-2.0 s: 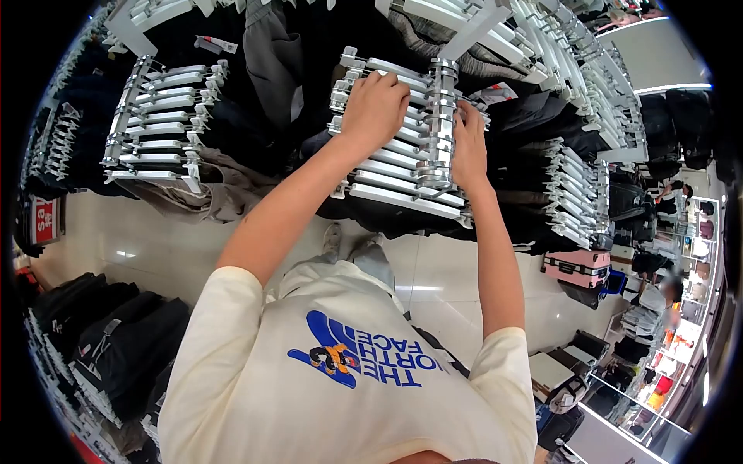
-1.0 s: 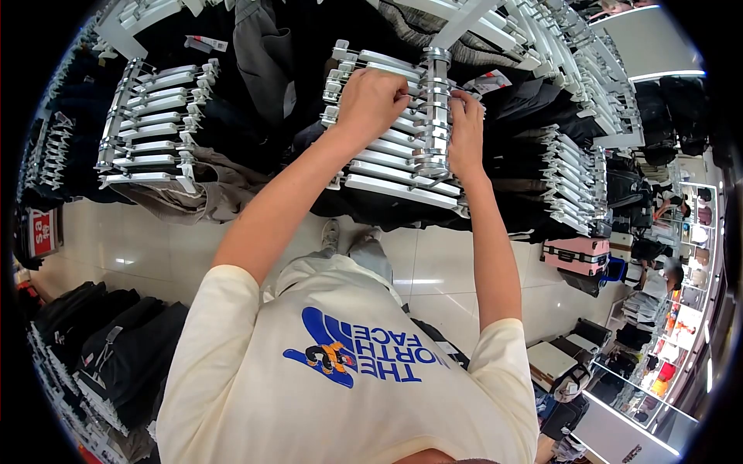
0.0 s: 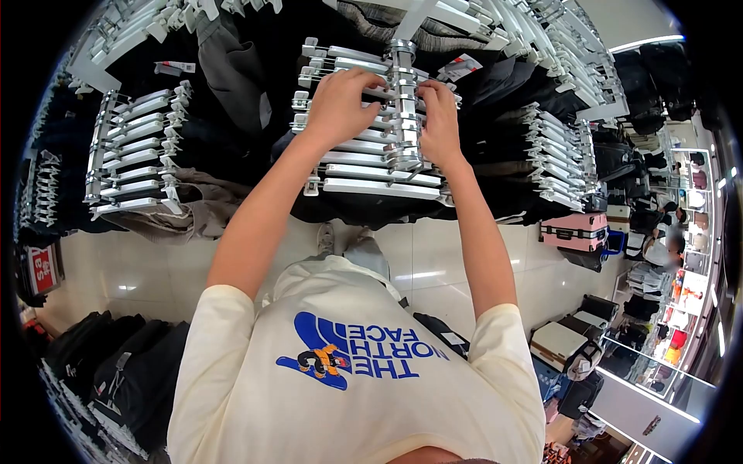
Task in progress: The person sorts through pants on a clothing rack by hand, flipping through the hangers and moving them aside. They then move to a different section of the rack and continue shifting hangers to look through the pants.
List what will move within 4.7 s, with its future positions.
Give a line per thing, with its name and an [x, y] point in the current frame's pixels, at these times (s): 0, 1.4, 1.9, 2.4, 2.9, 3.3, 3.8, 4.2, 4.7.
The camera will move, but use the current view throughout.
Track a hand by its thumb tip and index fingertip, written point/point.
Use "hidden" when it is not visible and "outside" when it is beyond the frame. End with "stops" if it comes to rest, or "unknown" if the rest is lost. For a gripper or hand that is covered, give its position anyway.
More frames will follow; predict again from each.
bunch of dark pants on white clip hangers: [374, 133] [374, 134] [376, 137] [374, 137] [378, 132] [382, 136] [385, 139] [389, 135] [392, 125]
left hand: [376, 105]/[381, 84] [383, 110]/[375, 83] [380, 131]/[377, 88] [369, 134]/[380, 91] [377, 132]/[385, 90] [382, 144]/[381, 94] [375, 142]/[380, 100] [360, 156]/[369, 102] [341, 154]/[366, 107]
right hand: [414, 117]/[414, 95] [416, 113]/[414, 89] [416, 112]/[414, 91] [412, 108]/[411, 90] [415, 111]/[413, 100] [417, 157]/[416, 135] [416, 156]/[412, 131] stops

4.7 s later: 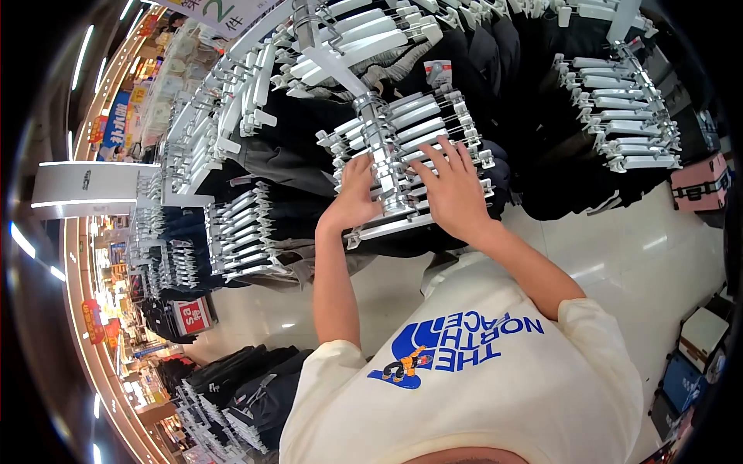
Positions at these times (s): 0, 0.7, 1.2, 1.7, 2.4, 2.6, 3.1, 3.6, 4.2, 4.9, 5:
left hand: [380, 204]/[383, 157] [407, 205]/[398, 172] [406, 202]/[391, 167] [407, 201]/[396, 170] [405, 201]/[391, 169] [406, 202]/[390, 169] [407, 202]/[387, 167] [408, 204]/[387, 167] [410, 202]/[389, 168] [409, 202]/[378, 165] [407, 202]/[379, 166]

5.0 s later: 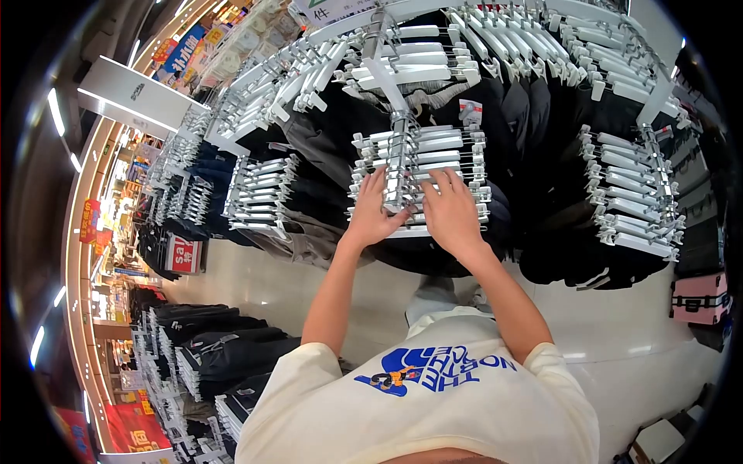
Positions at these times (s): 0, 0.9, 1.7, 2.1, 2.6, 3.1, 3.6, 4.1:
bunch of dark pants on white clip hangers: [418, 183] [415, 182] [410, 175] stops
right hand: [428, 202]/[426, 186] [428, 200]/[425, 183] [427, 198]/[424, 181] [427, 199]/[422, 178] [427, 175]/[425, 152] [428, 172]/[424, 148] [425, 167]/[427, 147] [423, 165]/[426, 148]

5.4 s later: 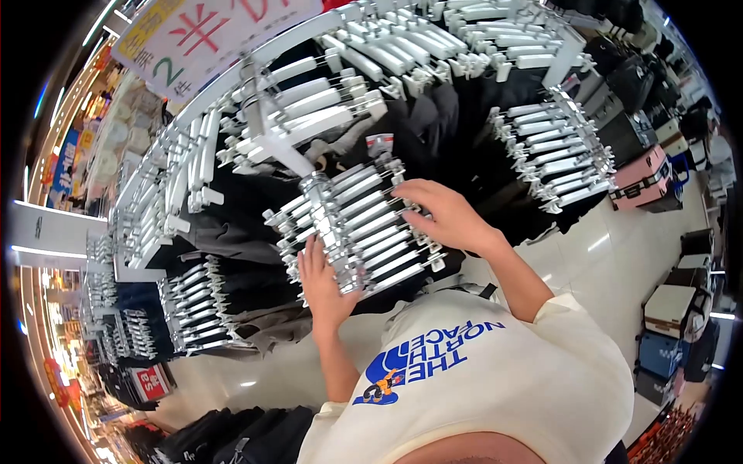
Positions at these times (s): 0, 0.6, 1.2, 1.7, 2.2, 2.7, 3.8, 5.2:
left hand: [358, 275]/[338, 247] [347, 291]/[335, 278] [437, 319]/[430, 302] [549, 214]/[558, 199] [554, 157]/[543, 141] [555, 156]/[541, 134] [554, 157]/[538, 132] [557, 160]/[545, 134]
right hand: [408, 215]/[397, 193] [571, 215]/[562, 208] [599, 165]/[595, 159] [589, 150]/[588, 144] [591, 150]/[589, 144] [584, 152]/[581, 127] [576, 141]/[572, 120] [576, 141]/[572, 119]

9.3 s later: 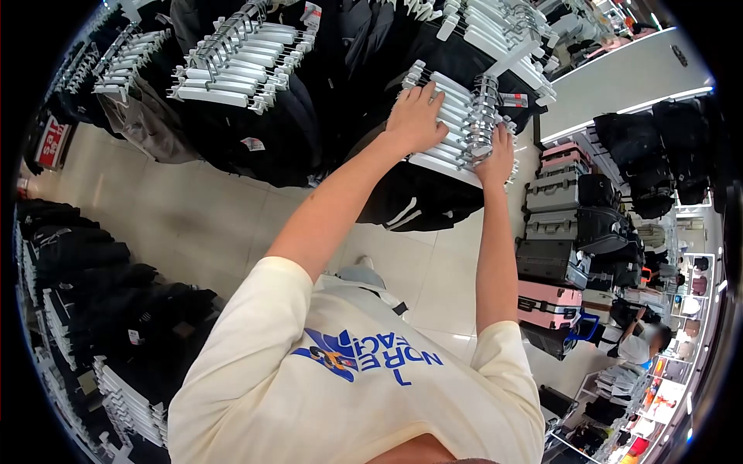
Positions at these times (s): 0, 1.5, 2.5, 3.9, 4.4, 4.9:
left hand: [442, 125]/[439, 92] [449, 109]/[443, 84] stops
right hand: [481, 154]/[492, 121] [478, 128]/[487, 111] stops

